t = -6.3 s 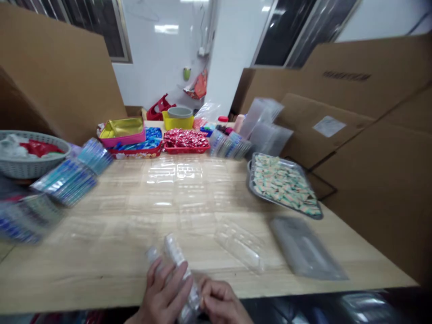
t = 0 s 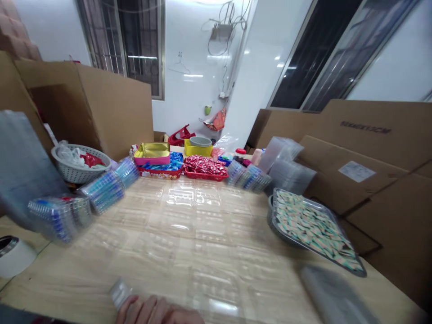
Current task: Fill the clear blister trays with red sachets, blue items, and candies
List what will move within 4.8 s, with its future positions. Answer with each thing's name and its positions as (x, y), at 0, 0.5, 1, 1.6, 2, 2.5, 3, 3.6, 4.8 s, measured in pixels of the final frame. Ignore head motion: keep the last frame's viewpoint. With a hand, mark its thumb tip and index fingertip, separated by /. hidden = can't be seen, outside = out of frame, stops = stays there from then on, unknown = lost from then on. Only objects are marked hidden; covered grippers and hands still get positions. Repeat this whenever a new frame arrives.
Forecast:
stack of clear blister trays: hidden hidden (86, 315) outside outside outside outside outside hidden
clear blister tray: hidden hidden (116, 296) (122, 281) (118, 279) (118, 279) (118, 279) (118, 279) (141, 273)
clear blister tray: hidden hidden hidden hidden hidden hidden hidden (49, 283) (80, 286)

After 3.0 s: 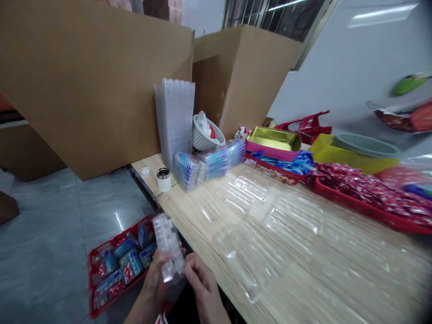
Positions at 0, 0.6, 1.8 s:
stack of clear blister trays: (169, 248) (153, 233) hidden
clear blister tray: (247, 261) (247, 261) (279, 277)
clear blister tray: hidden (186, 213) (205, 231)
left hand: (172, 253)/(176, 245) (150, 235)/(157, 226) unknown
right hand: (187, 264)/(190, 279) (200, 220)/(201, 225) (230, 259)/(237, 245)

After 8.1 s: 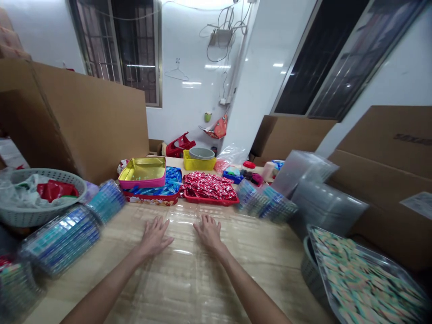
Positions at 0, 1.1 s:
left hand: (171, 238)/(168, 221) (163, 239)/(157, 222)
right hand: (196, 224)/(200, 217) (218, 232)/(223, 229)

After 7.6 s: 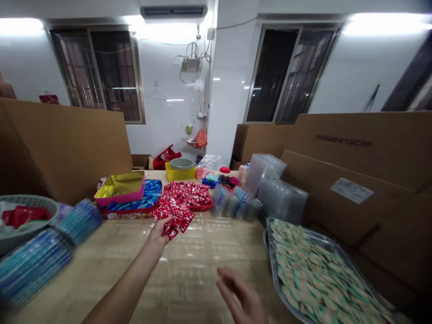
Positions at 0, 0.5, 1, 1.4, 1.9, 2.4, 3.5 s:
bunch of red sachets: (173, 214) (169, 230) (163, 250) (158, 270) (159, 290) (159, 289) (137, 299)
red sachet: hidden hidden (207, 248) (223, 231) stops
red sachet: hidden hidden hidden hidden (168, 254) (196, 219) (188, 226)

